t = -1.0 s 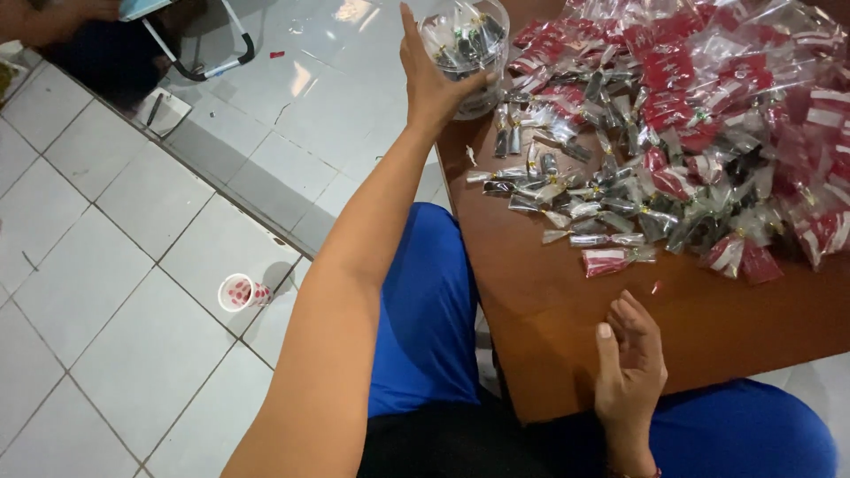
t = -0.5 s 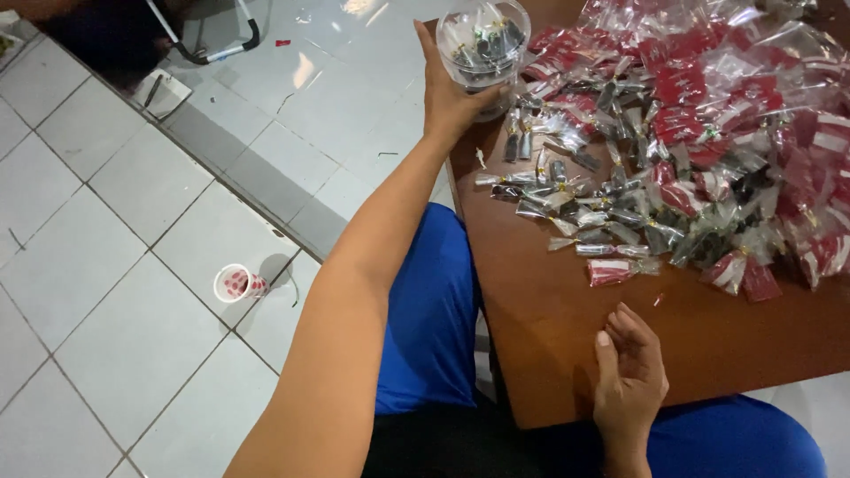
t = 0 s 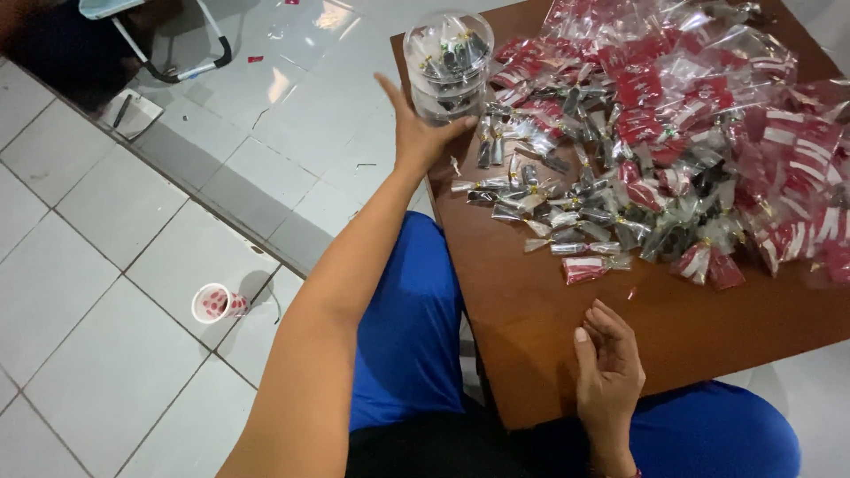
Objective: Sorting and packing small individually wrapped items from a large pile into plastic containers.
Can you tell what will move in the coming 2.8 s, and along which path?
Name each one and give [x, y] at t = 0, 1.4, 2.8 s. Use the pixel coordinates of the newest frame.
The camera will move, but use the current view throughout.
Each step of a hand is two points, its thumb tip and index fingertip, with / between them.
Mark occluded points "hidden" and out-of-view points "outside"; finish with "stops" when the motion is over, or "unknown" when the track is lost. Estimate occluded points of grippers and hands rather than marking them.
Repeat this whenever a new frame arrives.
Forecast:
empty round plastic container with white bottom: hidden outside [650, 270]
left hand: [473, 117]/[374, 74] [530, 269]/[523, 265] [537, 264]/[522, 265]
right hand: [582, 334]/[593, 314] outside [626, 316]/[681, 279]

